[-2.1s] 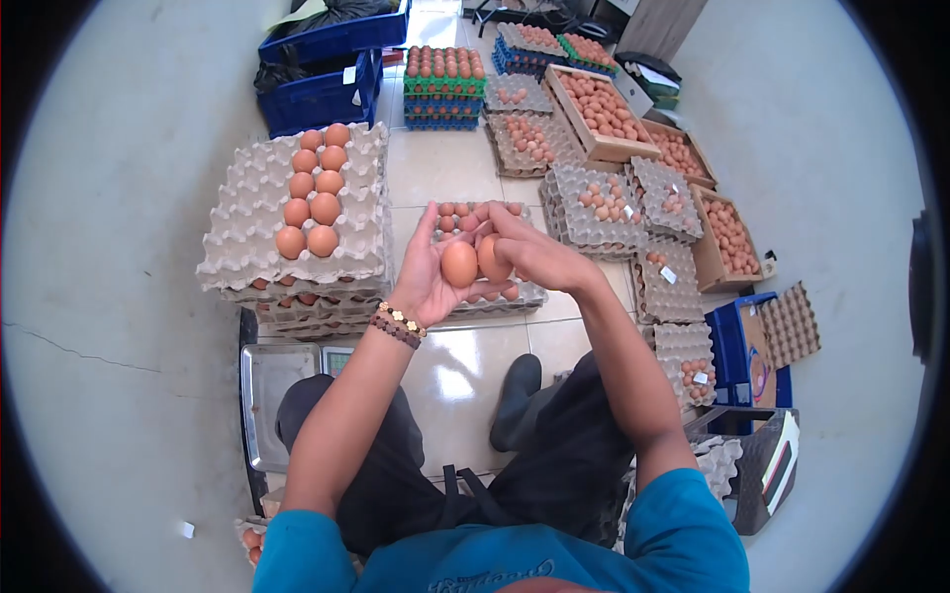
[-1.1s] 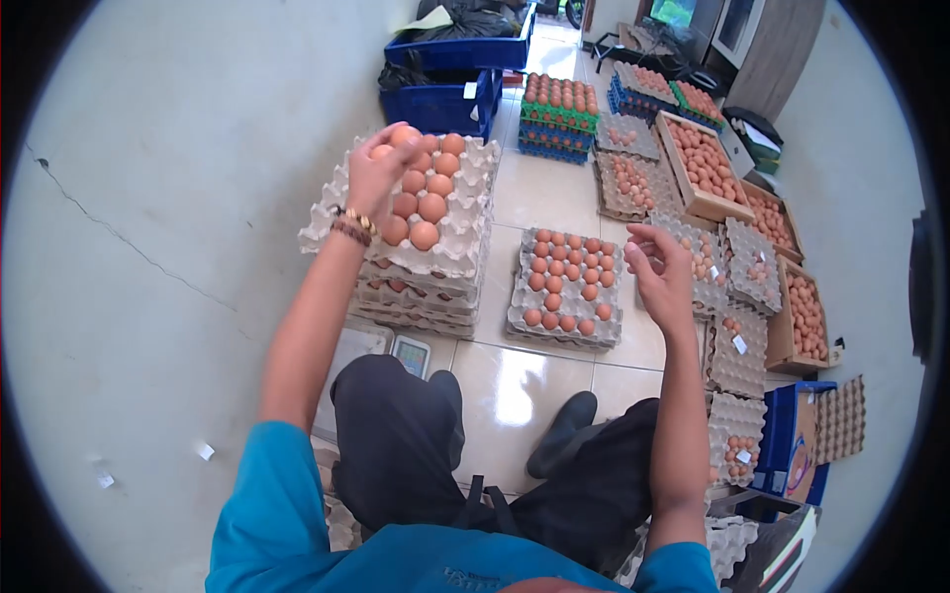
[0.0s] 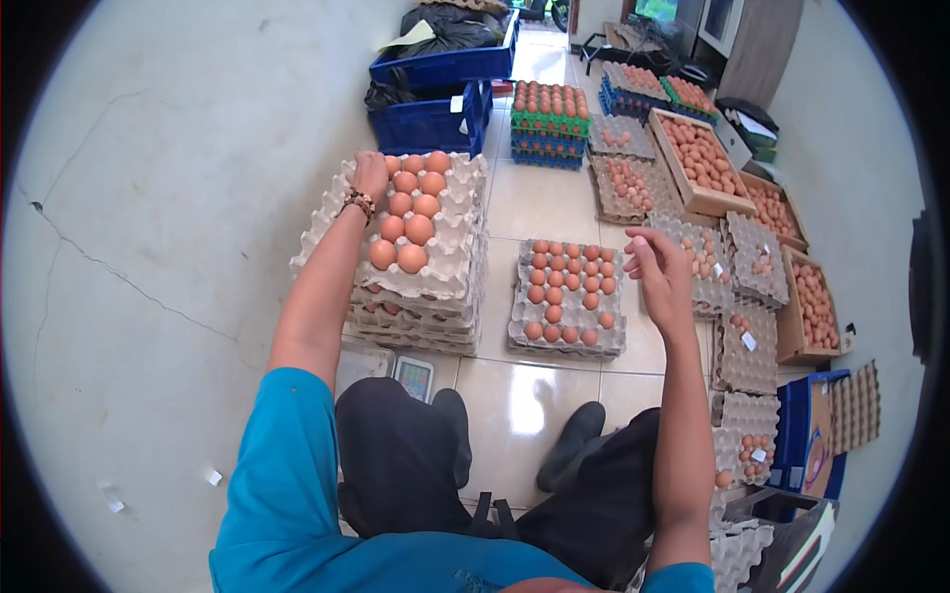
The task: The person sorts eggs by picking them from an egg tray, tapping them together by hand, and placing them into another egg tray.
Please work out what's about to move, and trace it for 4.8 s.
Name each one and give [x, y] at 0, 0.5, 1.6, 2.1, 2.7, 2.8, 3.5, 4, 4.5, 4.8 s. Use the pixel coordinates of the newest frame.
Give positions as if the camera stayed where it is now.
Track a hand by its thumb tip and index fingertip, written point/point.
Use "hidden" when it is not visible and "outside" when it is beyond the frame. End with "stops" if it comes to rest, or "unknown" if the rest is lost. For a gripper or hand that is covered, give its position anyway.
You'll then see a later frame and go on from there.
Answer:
brown egg: [536, 294] [536, 294] [534, 294] [544, 277] [524, 303] [522, 309] [461, 283] [355, 193] [362, 211] [365, 220]
brown egg: [554, 295] [554, 295] hidden [564, 283] [560, 310] [556, 310] [496, 282] [370, 184] [375, 203] [375, 203]
left hand: [377, 153]/[368, 152] [377, 148]/[367, 135] [527, 379]/[527, 365] [522, 317]/[514, 276] [551, 302]/[576, 270] [548, 294]/[575, 272] [497, 281]/[504, 263] [378, 181]/[362, 179] [356, 191]/[348, 201] [356, 202]/[355, 205]
right hand: [638, 241]/[628, 237] [635, 243]/[626, 246] [534, 291]/[550, 286] [543, 267]/[541, 275] [568, 269]/[540, 279] [562, 282]/[542, 283] [535, 326]/[544, 256] [573, 283]/[588, 235] [592, 272]/[596, 240] [617, 256]/[614, 233]

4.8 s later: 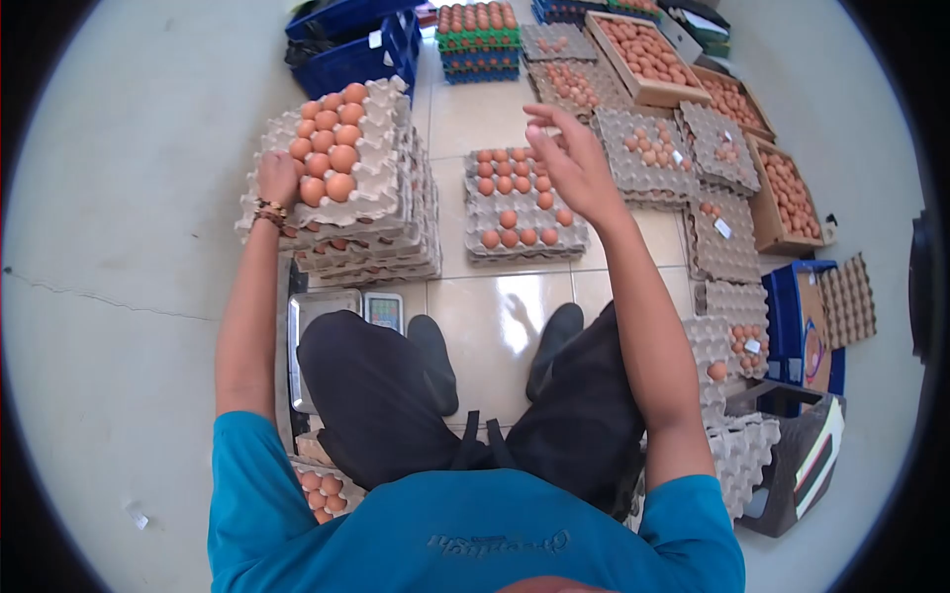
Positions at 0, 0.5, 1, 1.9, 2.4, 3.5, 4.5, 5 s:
brown egg: [558, 182] [558, 182] [559, 180] [549, 160] [460, 180] [375, 203] [288, 201] [262, 201]
brown egg: [556, 167] [556, 167] [556, 167] [529, 168] [498, 171] [409, 188] [292, 196] [292, 196]
left hand: [285, 153]/[286, 157] [287, 150]/[276, 138] [480, 300]/[474, 276] [494, 270]/[489, 241] [483, 185]/[487, 149] [405, 196]/[414, 173] [231, 178]/[238, 189] [269, 195]/[260, 191]
right hand: [532, 132]/[529, 112] [563, 113]/[554, 113] [554, 185]/[563, 178] [550, 156]/[554, 164] [468, 178]/[460, 175] [449, 207]/[456, 128] [489, 145]/[492, 106] [534, 112]/[538, 88]

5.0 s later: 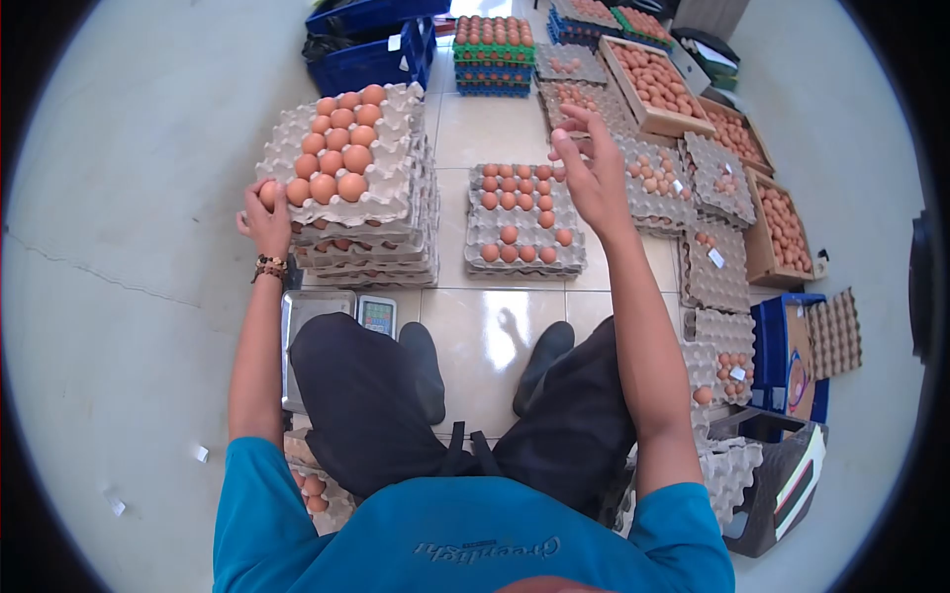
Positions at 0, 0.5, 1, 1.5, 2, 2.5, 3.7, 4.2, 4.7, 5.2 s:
brown egg: [490, 169] [490, 169] [490, 169] [490, 169] [488, 165] [510, 178] hidden [414, 173] [444, 208] [445, 199]
brown egg: [490, 184] [490, 184] [485, 182] [505, 167] hidden hidden hidden [527, 198] [530, 203] hidden
left hand: [278, 187]/[269, 182] [273, 151]/[268, 145] [505, 325]/[502, 330] [503, 316]/[500, 319] [495, 303]/[492, 302] [491, 209]/[485, 159] [481, 263]/[489, 230] [420, 150]/[440, 149] [447, 183]/[494, 188] [479, 197]/[487, 183]
right hand: [556, 134]/[561, 111] [561, 174]/[563, 179] [479, 182]/[487, 181] [500, 148]/[494, 152] [486, 173]/[490, 167] [504, 207]/[489, 199] [485, 202]/[491, 194] [492, 193]/[479, 192] [487, 198]/[480, 190] [511, 159]/[500, 191]

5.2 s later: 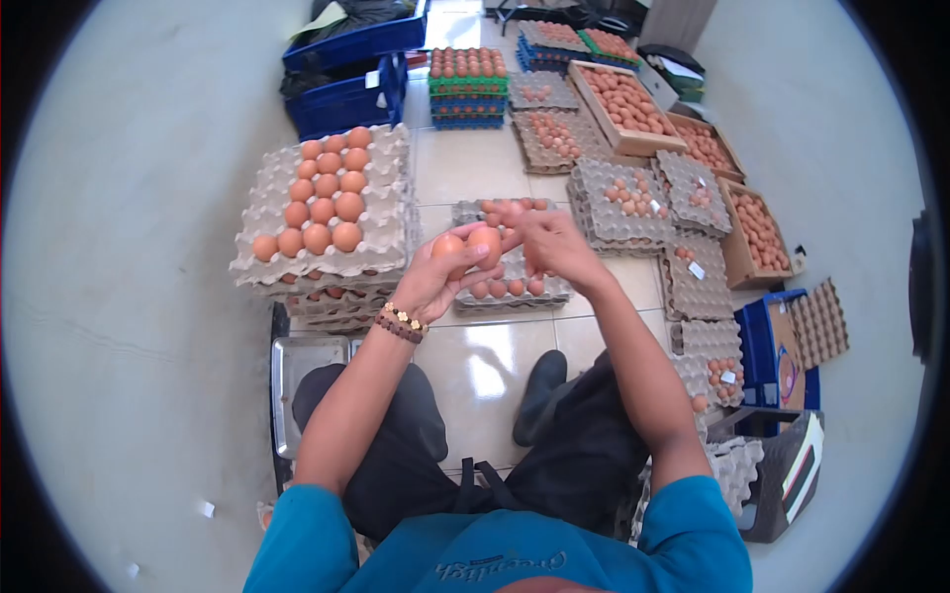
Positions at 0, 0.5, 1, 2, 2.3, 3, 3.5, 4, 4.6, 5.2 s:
brown egg: [448, 249] [228, 208] [244, 211] [277, 195] stops
brown egg: [484, 245] [255, 191] [270, 219] stops
brown egg: hidden hidden hidden [517, 237] [476, 268] [278, 163] [281, 169] stops
left hand: [482, 246]/[485, 229] [258, 188]/[251, 175] [268, 205]/[251, 213] [399, 207]/[397, 175] [484, 285]/[483, 246] [286, 169]/[273, 155] [301, 135]/[288, 115] [494, 353]/[488, 330] [492, 337]/[490, 304] [493, 340]/[491, 307]
right hand: [513, 207]/[501, 237] [549, 182]/[531, 191] [548, 184]/[531, 193] [530, 194]/[493, 212] [499, 215]/[461, 233] [574, 168]/[528, 176] [640, 164]/[609, 166] [533, 245]/[536, 232] [519, 198]/[522, 192] [519, 222]/[522, 218]

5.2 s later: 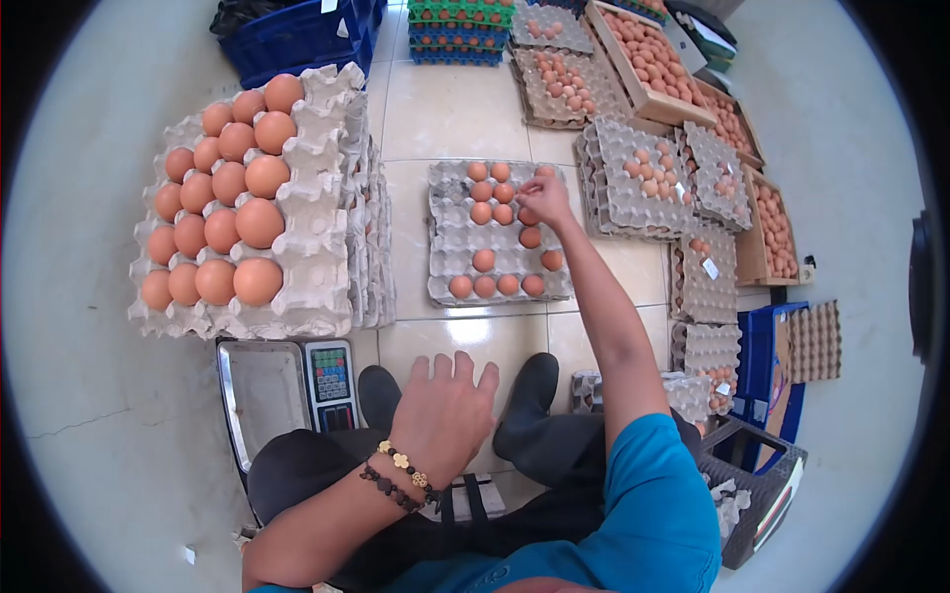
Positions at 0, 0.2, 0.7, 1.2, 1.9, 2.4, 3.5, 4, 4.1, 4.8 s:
brown egg: [481, 191] [481, 191] [479, 190] [485, 209] [511, 347] [477, 304] [407, 411] [255, 547] [264, 559] outside
brown egg: [503, 193] [503, 193] hidden hidden hidden [522, 192] [482, 375] [545, 329] [554, 326] [534, 319]
brown egg: hidden hidden hidden [524, 211] hidden hidden [551, 494] hidden hidden hidden
left hand: [486, 419]/[484, 370] [485, 418]/[482, 370] [480, 413]/[475, 366] [491, 338]/[450, 256] [524, 356]/[516, 318] [501, 313]/[503, 281] [429, 407]/[452, 388] [248, 583]/[236, 535] [258, 585]/[253, 551] outside
right hand: [518, 196]/[522, 190] [497, 203]/[499, 190] [485, 198]/[492, 187] [498, 196]/[493, 211] [496, 192]/[513, 191] [528, 188]/[521, 198] [480, 457]/[460, 390] [581, 412]/[514, 340] [585, 406]/[533, 313] [537, 376]/[504, 302]

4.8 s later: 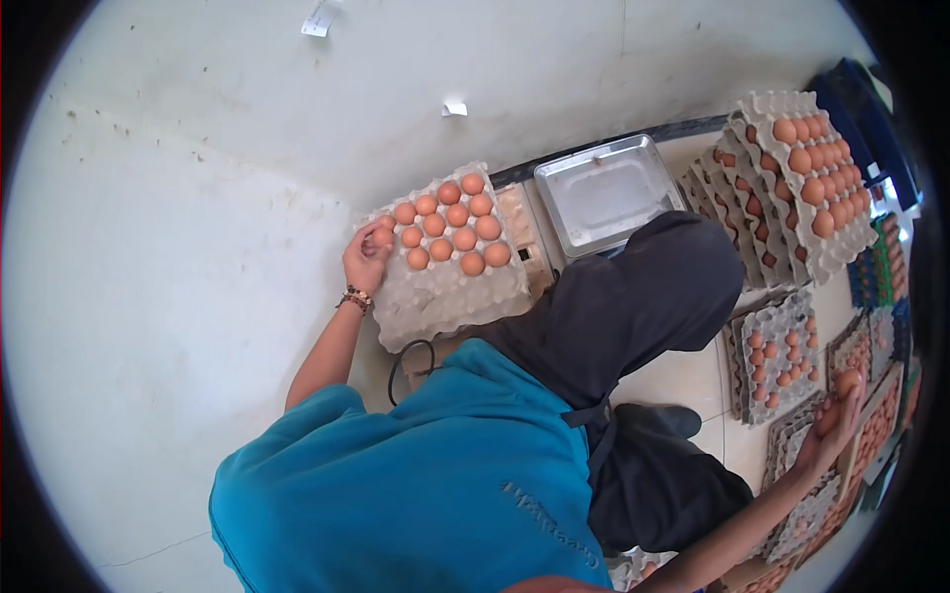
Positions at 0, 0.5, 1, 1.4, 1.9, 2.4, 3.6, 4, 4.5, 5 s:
brown egg: [848, 384] [819, 351] [805, 331] [862, 151] [847, 140] [836, 131] stops
brown egg: hidden hidden [782, 343] [805, 358] [819, 372] [815, 329] [872, 228] stops
left hand: [391, 247]/[382, 227] [547, 207]/[553, 172] [807, 352]/[819, 320] [865, 165]/[860, 146] [840, 129]/[838, 118] [836, 362]/[855, 357] [870, 365]/[889, 360] [794, 316]/[795, 322] [805, 317]/[804, 329] [801, 318]/[803, 329]
right hand: [857, 389]/[861, 366] [815, 353]/[824, 337] [791, 343]/[819, 324] [828, 352]/[852, 336] [861, 352]/[851, 348] [867, 373]/[852, 330] [869, 433]/[865, 420] [761, 380]/[764, 370] [780, 348]/[775, 352] [775, 345]/[777, 360]

